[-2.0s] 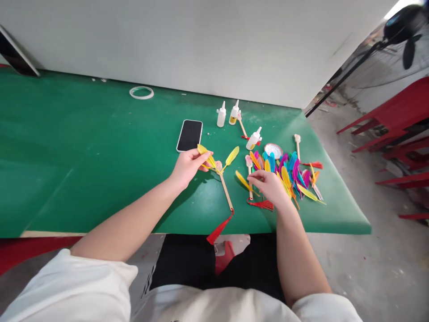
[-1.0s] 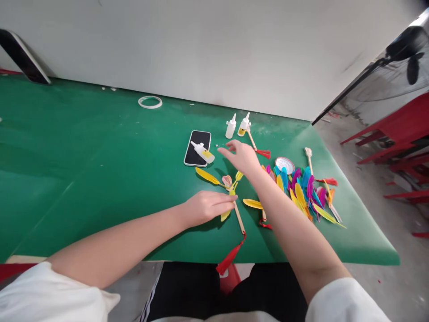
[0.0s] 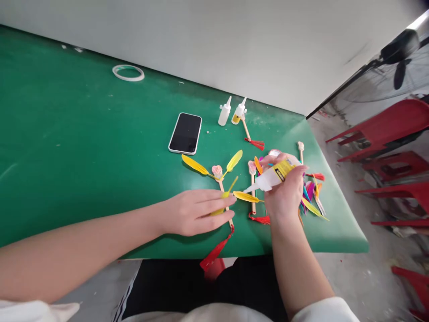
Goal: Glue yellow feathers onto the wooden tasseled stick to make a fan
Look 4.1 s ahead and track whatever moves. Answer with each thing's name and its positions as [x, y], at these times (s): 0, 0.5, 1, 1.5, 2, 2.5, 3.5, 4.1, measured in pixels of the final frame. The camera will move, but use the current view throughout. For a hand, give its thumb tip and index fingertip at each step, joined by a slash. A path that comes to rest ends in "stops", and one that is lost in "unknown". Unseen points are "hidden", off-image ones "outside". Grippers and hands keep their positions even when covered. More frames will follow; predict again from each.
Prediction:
yellow feather: [220, 206] [216, 221] [216, 221] [214, 221] [215, 221] [214, 221] stops
white glue bottle with yellow label: [272, 176] [268, 188] [268, 188] [270, 179] [261, 173] [254, 175] [277, 176] [267, 175]
left hand: [217, 218]/[231, 218] [215, 224]/[233, 226] [214, 223]/[232, 225] [214, 220]/[232, 222] [214, 219]/[228, 218] [214, 219]/[228, 218] [213, 214]/[228, 213] [212, 211]/[227, 211]
right hand: [304, 163]/[277, 162] [282, 196]/[274, 177] [277, 200]/[273, 178] [279, 171]/[262, 162] [281, 158]/[254, 167] [273, 160]/[248, 170] [311, 155]/[282, 159] [283, 160]/[269, 161]

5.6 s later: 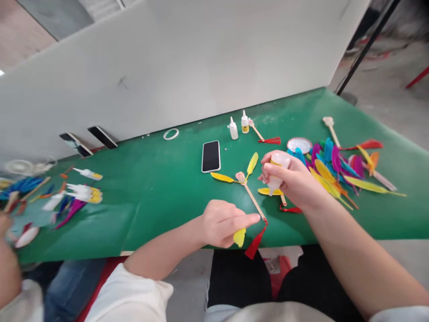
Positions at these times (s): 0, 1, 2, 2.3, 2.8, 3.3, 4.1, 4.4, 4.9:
yellow feather: [239, 235] [252, 207] [248, 212] [247, 208] [247, 222] [243, 217] [241, 213] stops
white glue bottle with yellow label: [277, 172] [286, 182] [273, 167] [270, 168] [270, 162] [266, 164] [268, 164] [267, 164] [265, 156]
wooden tasseled stick with two yellow feathers attached: [253, 199] [258, 204] stops
wooden stick with pink head and red tassel: [282, 197] [280, 172] hidden hidden hidden hidden hidden hidden hidden
left hand: [239, 229]/[259, 222] [246, 205]/[256, 199] [241, 208]/[256, 204] [241, 205]/[255, 202] [253, 221]/[261, 208] [248, 211]/[257, 200] [246, 204]/[256, 197] stops
right hand: [264, 165]/[263, 162] [286, 188]/[283, 185] [261, 154]/[264, 162] [258, 156]/[263, 165] [284, 139]/[263, 158] [283, 142]/[263, 162] [279, 144]/[264, 160] [278, 143]/[271, 162] [285, 141]/[262, 155]

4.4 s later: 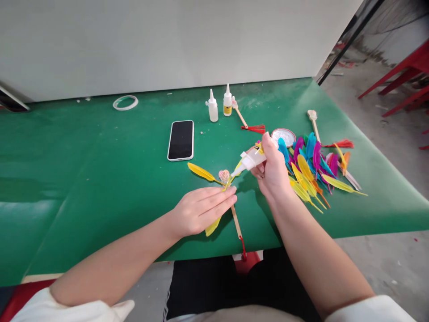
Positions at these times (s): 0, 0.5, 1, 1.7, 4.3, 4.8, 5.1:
yellow feather: [216, 219] [215, 219] [215, 219] [216, 219] [222, 194] stops
white glue bottle with yellow label: [253, 157] [252, 147] [250, 147] [249, 164] [252, 171] stops
right hand: [270, 132]/[258, 155] [280, 130]/[248, 146] [247, 146]/[244, 142] [233, 158]/[258, 168] [247, 144]/[228, 166] stops

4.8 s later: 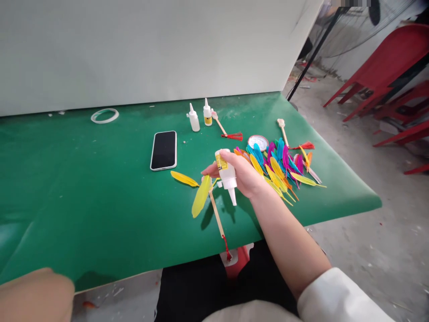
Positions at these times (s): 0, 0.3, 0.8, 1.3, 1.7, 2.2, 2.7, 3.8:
yellow feather: [202, 196] [201, 194] [192, 206] [186, 208] stops
white glue bottle with yellow label: [227, 174] [228, 173] [215, 181] [225, 156] [226, 154] [226, 155] [228, 159] [233, 162]
right hand: [220, 151]/[207, 171] [221, 149]/[208, 170] [208, 157]/[196, 179] [241, 139]/[218, 152] [239, 140]/[222, 151] [238, 142]/[226, 155] [231, 142]/[226, 154] [232, 141]/[225, 162]

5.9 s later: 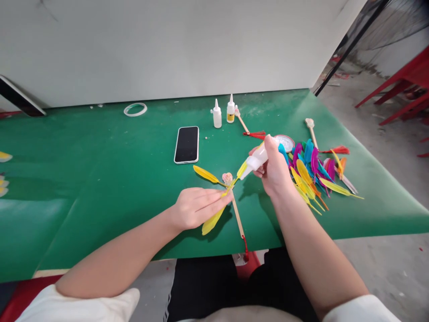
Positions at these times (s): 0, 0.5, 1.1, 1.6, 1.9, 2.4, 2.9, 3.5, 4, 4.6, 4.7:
yellow feather: [214, 217] [214, 218] [214, 218] [213, 217] [213, 216] [213, 215] [212, 215] [206, 207] [201, 169] [207, 166] [208, 167]
white glue bottle with yellow label: [258, 157] [254, 158] [252, 160] [256, 159] [257, 160] [260, 159] [260, 160] [259, 149] [241, 151] [234, 151] [235, 149]
left hand: [221, 204]/[232, 200] [221, 204]/[232, 200] [220, 203]/[231, 200] [219, 203]/[231, 198] [220, 203]/[231, 197] [219, 202]/[231, 195] [219, 201]/[232, 196] [216, 196]/[225, 186] [208, 166]/[201, 150] [215, 168]/[213, 148] [215, 169]/[214, 148]
right hand: [272, 134]/[251, 155] [275, 137]/[248, 158] [266, 138]/[247, 158] [276, 139]/[249, 155] [272, 145]/[250, 157] [268, 147]/[254, 155] [260, 151]/[251, 158] [255, 144]/[259, 149] [242, 156]/[241, 146] [243, 158]/[239, 148] [245, 164]/[239, 157]

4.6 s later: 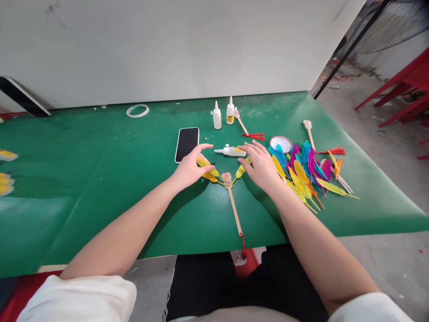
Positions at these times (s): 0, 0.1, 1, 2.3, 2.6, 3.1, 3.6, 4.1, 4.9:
left hand: [214, 167]/[212, 148] [214, 168]/[213, 149] [216, 170]/[216, 152] [207, 165]/[210, 152] [208, 165]/[210, 152] [198, 154]/[197, 147] [211, 168]/[207, 156] [213, 169]/[210, 158] [215, 169]/[212, 159]
right hand: [241, 159]/[238, 149] [243, 164]/[238, 157] [238, 183]/[227, 187] [234, 185]/[225, 188] [234, 184]/[224, 187] [234, 183]/[224, 187] [234, 184]/[224, 186] [234, 183]/[224, 186] [232, 185]/[223, 183]

